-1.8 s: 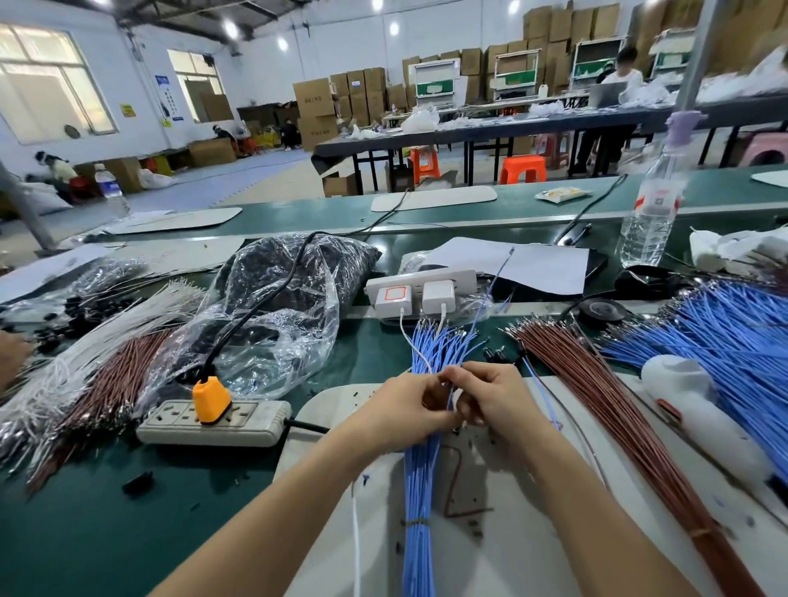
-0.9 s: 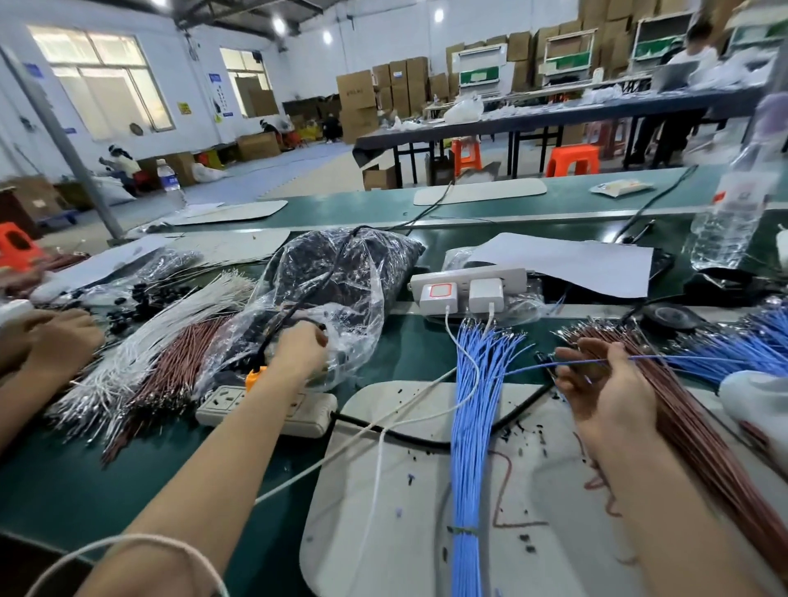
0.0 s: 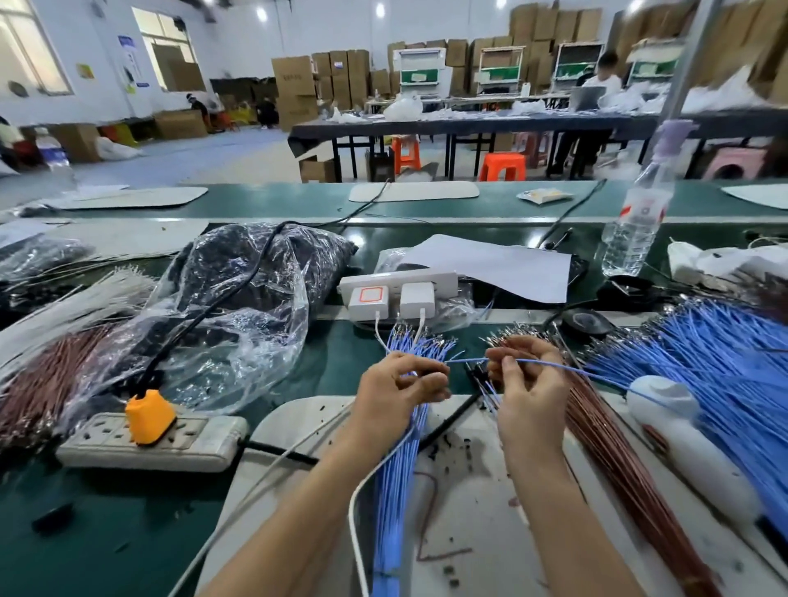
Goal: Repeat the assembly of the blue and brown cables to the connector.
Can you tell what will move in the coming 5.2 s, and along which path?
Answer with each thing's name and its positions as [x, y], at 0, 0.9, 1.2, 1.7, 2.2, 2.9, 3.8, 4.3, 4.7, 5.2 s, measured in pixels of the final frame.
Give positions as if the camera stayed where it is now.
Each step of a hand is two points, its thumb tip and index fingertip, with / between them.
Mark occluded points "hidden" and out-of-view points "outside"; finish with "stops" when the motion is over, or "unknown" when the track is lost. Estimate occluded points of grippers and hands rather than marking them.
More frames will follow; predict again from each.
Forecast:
blue cable: [585, 373] [573, 402] [567, 413] [570, 414] [575, 411] [578, 408] [574, 405] [574, 397] [446, 347] [354, 355]
small black connector: [436, 367] [428, 367] [431, 371] [434, 373] [433, 372] [444, 379] [446, 378] [440, 370] [570, 367] [452, 365]
left hand: [443, 378]/[447, 370] [424, 374]/[437, 365] [424, 379]/[439, 366] [431, 380]/[444, 367] [430, 379]/[445, 366] [441, 382]/[455, 368] [444, 380]/[435, 376] [423, 375]/[426, 377] [315, 345]/[318, 338] [450, 380]/[449, 351]
right hand: [509, 355]/[509, 339] [521, 350]/[501, 338] [510, 351]/[489, 338] [510, 347]/[487, 336] [515, 346]/[496, 335] [502, 346]/[478, 342] [454, 362]/[441, 361] [438, 377]/[441, 366] [584, 353]/[578, 358] [439, 361]/[448, 358]

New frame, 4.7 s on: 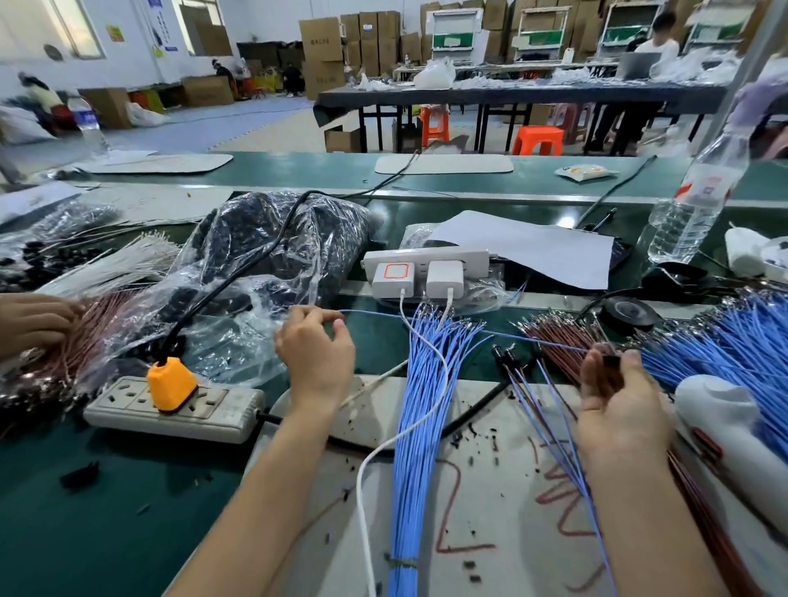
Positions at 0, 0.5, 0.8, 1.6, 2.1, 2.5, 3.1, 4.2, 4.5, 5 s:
blue cable: [474, 331] [377, 335] [379, 334] [376, 334] [376, 335] [378, 335] [373, 332] [380, 320] [377, 321] [379, 337]
small black connector: [611, 361] [481, 352] [481, 352] [479, 356] [480, 359] [478, 361] [478, 360] [467, 346] [466, 346] [483, 356]
brown cable: hidden hidden hidden hidden hidden hidden hidden hidden [620, 418] [604, 461]
left hand: [336, 321]/[338, 315] [478, 368]/[479, 337] [473, 355]/[475, 349] [466, 359]/[472, 352] [474, 368]/[475, 360] [473, 364]/[471, 359] [475, 365]/[466, 365] [467, 354]/[475, 342] [465, 356]/[473, 344] [479, 362]/[487, 349]
right hand: [628, 347]/[621, 352] [468, 347]/[478, 345] [470, 349]/[479, 343] [463, 352]/[473, 346] [463, 353]/[480, 356] [459, 355]/[477, 356] [461, 354]/[475, 355] [576, 379]/[574, 378] [571, 374]/[574, 379] [493, 345]/[488, 344]

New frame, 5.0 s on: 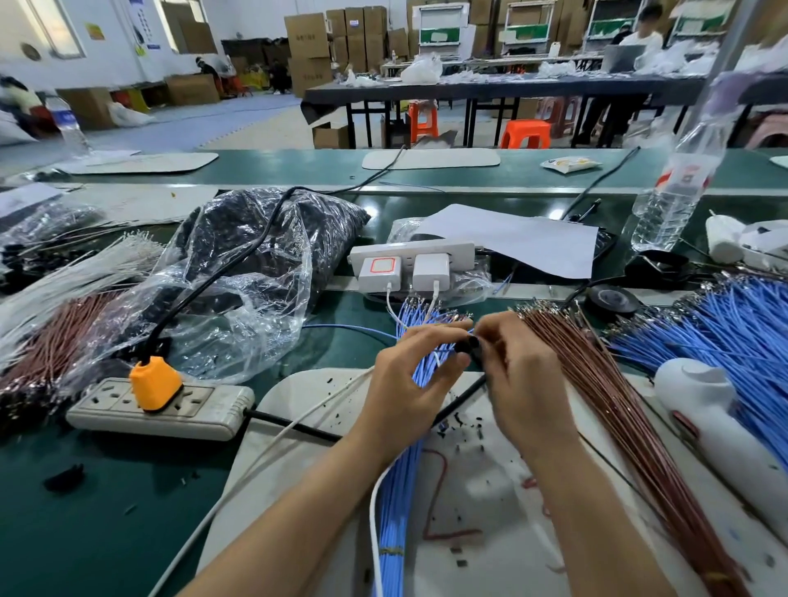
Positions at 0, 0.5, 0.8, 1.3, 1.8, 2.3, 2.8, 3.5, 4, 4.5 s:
blue cable: [363, 329] [317, 319] [346, 326] [360, 323] [361, 321] [361, 320] [359, 322] [353, 336] [334, 341] [319, 335]
small black connector: [467, 345] [372, 293] [430, 321] [452, 347] [450, 349] [452, 351] [453, 352] [453, 350] [427, 325] [350, 315]
brown cable: [585, 443] [470, 328] [552, 264] [608, 197] [565, 229] [615, 268] [603, 267] [567, 295] [477, 374] [463, 381]
left hand: [463, 351]/[470, 338] [377, 304]/[377, 290] [424, 327]/[435, 310] [443, 352]/[455, 340] [443, 352]/[457, 339] [450, 354]/[457, 340] [452, 358]/[458, 345] [463, 352]/[458, 338] [441, 337]/[429, 324] [351, 303]/[361, 301]
right hand: [476, 334]/[472, 333] [502, 341]/[507, 330] [571, 300]/[568, 286] [557, 300]/[545, 294] [537, 304]/[522, 299] [530, 306]/[518, 300] [519, 309]/[508, 303] [465, 326]/[453, 322] [435, 358]/[443, 344] [503, 416]/[501, 395]

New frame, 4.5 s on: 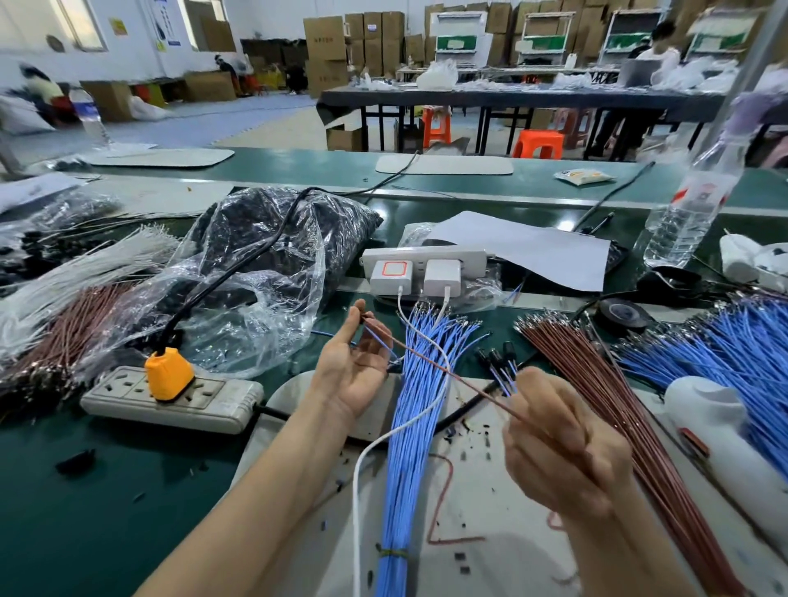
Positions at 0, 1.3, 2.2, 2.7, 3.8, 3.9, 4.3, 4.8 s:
blue cable: [330, 335] [373, 334] [374, 329] [374, 326] [373, 330] stops
small black connector: [362, 316] [477, 359] [478, 361] [482, 358] [479, 351] [477, 351] [477, 351] [474, 358]
brown cable: [474, 388] [459, 491] [460, 487] [470, 491] [473, 472] [473, 473] [475, 484] [483, 487]
left hand: [363, 305]/[374, 303] [481, 365]/[491, 343] [484, 368]/[487, 347] [485, 363]/[493, 341] [476, 359]/[488, 336] [474, 360]/[485, 333] [475, 358]/[489, 332] [471, 363]/[484, 344]
right hand: [518, 424]/[517, 403] [465, 371]/[464, 359] [472, 373]/[462, 355] [479, 363]/[467, 334] [468, 362]/[461, 344] [466, 361]/[460, 343] [465, 358]/[460, 343] [463, 365]/[451, 350]

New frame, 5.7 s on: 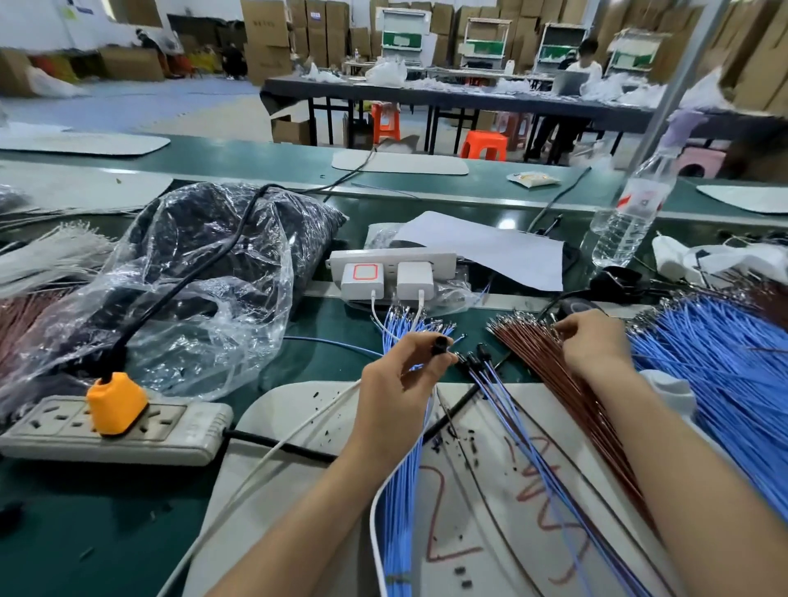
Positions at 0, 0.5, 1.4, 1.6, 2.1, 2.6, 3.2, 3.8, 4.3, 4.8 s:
blue cable: [345, 346] [340, 346] [350, 343] [338, 363] [337, 368] [339, 367] [345, 358] [353, 387] [609, 470] [577, 519]
small black connector: [440, 345] [441, 348] [447, 364] [453, 367] [461, 377] [463, 384] [463, 371] [534, 335] [595, 292] [476, 362]
brown cable: [478, 486] [482, 486] [488, 484] [485, 483] [494, 488] [495, 488] [506, 492] [500, 530] [615, 471] [586, 506]
left hand: [447, 356]/[451, 345] [448, 361]/[455, 343] [453, 376]/[458, 354] [462, 378]/[461, 360] [470, 388]/[465, 380] [469, 398]/[465, 391] [467, 379]/[472, 358] [457, 359]/[470, 315] outside [430, 403]/[409, 382]
right hand: [577, 342]/[552, 328] [578, 324]/[558, 325] [472, 366]/[459, 356] [468, 364]/[469, 345] [472, 367]/[468, 364] [477, 383]/[462, 375] [481, 354]/[463, 362] [553, 316]/[517, 329] [607, 296]/[609, 254] [473, 369]/[473, 347]

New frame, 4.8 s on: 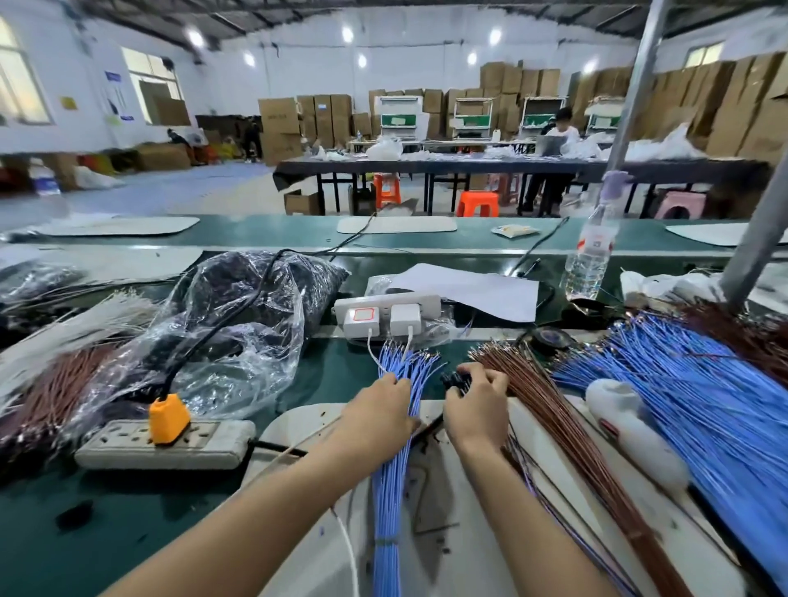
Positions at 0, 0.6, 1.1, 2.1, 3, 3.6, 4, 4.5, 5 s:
blue cable: hidden [438, 361] [409, 357] [445, 362] [498, 353] [499, 349] [543, 343] [552, 364] [554, 382]
left hand: [420, 414]/[402, 398] [414, 390]/[405, 396] [404, 305]/[403, 316] [280, 346]/[275, 341] [340, 281]/[341, 304] [428, 374]/[424, 357] [429, 381]/[429, 366] [430, 384]/[432, 371] [434, 385]/[433, 372]
right hand: [457, 386]/[456, 368] [415, 374]/[416, 395] [382, 397]/[382, 407] [438, 369]/[419, 390] [429, 385]/[423, 371] [425, 382]/[423, 378] [483, 344]/[468, 344] [486, 346]/[468, 348] [476, 351]/[459, 354]

